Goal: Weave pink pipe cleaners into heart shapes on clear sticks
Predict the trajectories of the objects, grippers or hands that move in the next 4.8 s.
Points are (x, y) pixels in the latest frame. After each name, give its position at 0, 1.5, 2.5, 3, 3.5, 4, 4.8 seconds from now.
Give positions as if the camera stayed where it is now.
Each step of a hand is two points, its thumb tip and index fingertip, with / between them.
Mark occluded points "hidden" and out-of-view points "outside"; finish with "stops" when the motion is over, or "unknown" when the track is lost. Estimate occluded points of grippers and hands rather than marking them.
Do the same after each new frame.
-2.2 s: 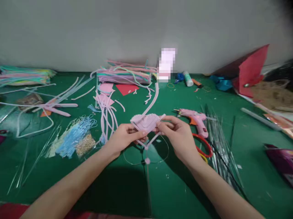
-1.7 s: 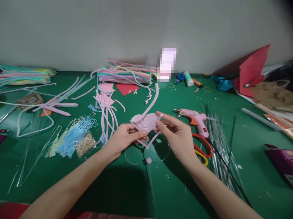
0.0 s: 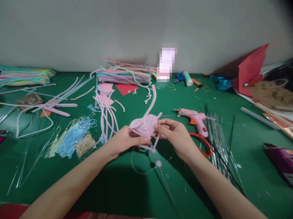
pink pipe-cleaner heart on clear stick: (144, 127) (138, 145) (139, 150) (141, 145) (140, 144) (140, 146) (150, 126)
left hand: (150, 138)/(149, 135) (148, 139)/(141, 136) (146, 142)/(142, 140) (148, 145)/(143, 142) (148, 144)/(143, 141) (147, 147)/(142, 144) (139, 130)/(140, 127)
right hand: (154, 125)/(156, 126) (142, 141)/(146, 138) (142, 138)/(146, 144) (145, 136)/(146, 138) (146, 133)/(150, 140) (146, 138)/(147, 139) (160, 120)/(159, 122)

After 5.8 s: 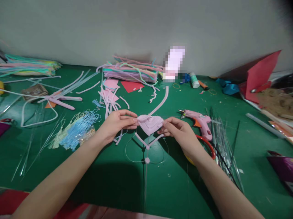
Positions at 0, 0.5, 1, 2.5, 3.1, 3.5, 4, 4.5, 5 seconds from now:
pink pipe-cleaner heart on clear stick: (150, 125) (154, 127) (157, 128) (154, 132) (154, 134) (156, 132) (158, 134) (159, 136) (159, 137)
left hand: (139, 120)/(137, 117) (143, 121)/(140, 118) (147, 131)/(147, 125) (144, 126)/(143, 123) (146, 128)/(144, 126) (144, 122)/(146, 127) (150, 137)/(148, 138) (152, 139)/(150, 140) (158, 141)/(155, 141)
right hand: (161, 121)/(163, 126) (153, 129)/(151, 129) (152, 130)/(149, 128) (147, 136)/(147, 138) (147, 137)/(147, 140) (153, 130)/(150, 129) (154, 130)/(152, 124) (157, 127)/(153, 127) (157, 126)/(154, 127)

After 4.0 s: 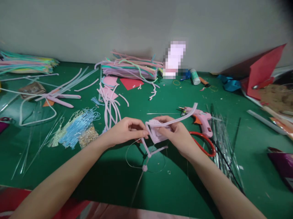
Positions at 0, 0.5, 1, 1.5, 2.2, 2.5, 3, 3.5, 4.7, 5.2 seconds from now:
pink pipe-cleaner heart on clear stick: (158, 131) (159, 134) (159, 134) (159, 135) (157, 130) (157, 130) (155, 131) (155, 131) (153, 118) (153, 117)
left hand: (150, 134)/(148, 135) (151, 136)/(150, 138) (158, 138)/(155, 138) (155, 135)/(152, 134) (151, 131)/(148, 128) (150, 129)/(148, 123) (148, 126)/(148, 124) (148, 128)/(148, 125) (139, 108)/(147, 108) (134, 106)/(136, 106)
right hand: (153, 128)/(152, 121) (157, 124)/(153, 124) (157, 124)/(153, 124) (154, 128)/(154, 116) (148, 140)/(148, 130) (149, 139)/(148, 131) (149, 141)/(151, 136) (147, 142)/(148, 134) (162, 118)/(153, 116) (162, 121)/(156, 115)

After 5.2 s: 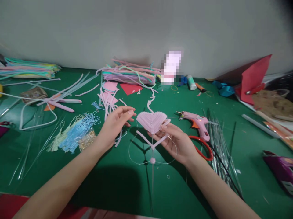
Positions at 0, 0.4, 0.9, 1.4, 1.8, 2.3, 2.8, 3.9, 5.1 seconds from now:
pink pipe-cleaner heart on clear stick: (152, 122) (150, 123) (146, 126) (147, 129) (147, 130) (148, 131) (155, 125) (152, 123) (155, 128)
left hand: (134, 111)/(136, 112) (143, 123)/(139, 128) (149, 132)/(147, 130) (151, 135)/(150, 132) (152, 136)/(150, 134) (153, 137)/(152, 135) (139, 113)/(142, 121) (142, 121)/(141, 123) (142, 126)/(146, 122)
right hand: (160, 125)/(155, 120) (158, 123)/(155, 128) (159, 125)/(155, 131) (159, 126)/(158, 123) (159, 125)/(157, 125) (160, 125)/(160, 130) (168, 121)/(168, 124) (166, 119)/(165, 123) (156, 128)/(155, 128)

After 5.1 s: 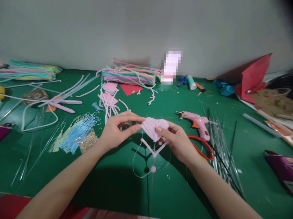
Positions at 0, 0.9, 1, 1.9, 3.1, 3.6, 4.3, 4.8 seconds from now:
pink pipe-cleaner heart on clear stick: (154, 128) (154, 126) (154, 126) (145, 136) (145, 139) stops
pink hot glue gun: (198, 120) (198, 120) (198, 120) (198, 120) (198, 120) (197, 112) (180, 121) (180, 121)
left hand: (142, 126)/(146, 122) (150, 132)/(158, 130) (149, 129)/(155, 129) (151, 137)/(146, 130) (154, 142)/(149, 133) (155, 143)/(150, 135) (153, 140)/(147, 132) (154, 140)/(147, 134)
right hand: (156, 128)/(155, 128) (154, 128)/(152, 121) (160, 121)/(154, 120) (158, 127)/(155, 131) (187, 126)/(206, 129) (190, 118)/(201, 116) (177, 129)/(188, 129) (177, 130)/(188, 129)

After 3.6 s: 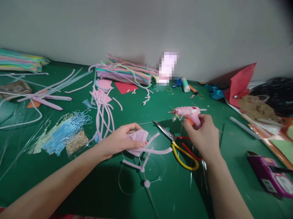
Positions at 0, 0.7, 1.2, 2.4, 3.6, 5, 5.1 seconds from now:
pink hot glue gun: (190, 114) (174, 123) (173, 123) (172, 124) (174, 124) (186, 124) (186, 124)
right hand: (184, 119)/(193, 118) (170, 131)/(181, 130) (170, 132)/(181, 131) (170, 133)/(181, 132) (172, 131)/(181, 131) (155, 137)/(154, 140) (155, 136)/(154, 140)

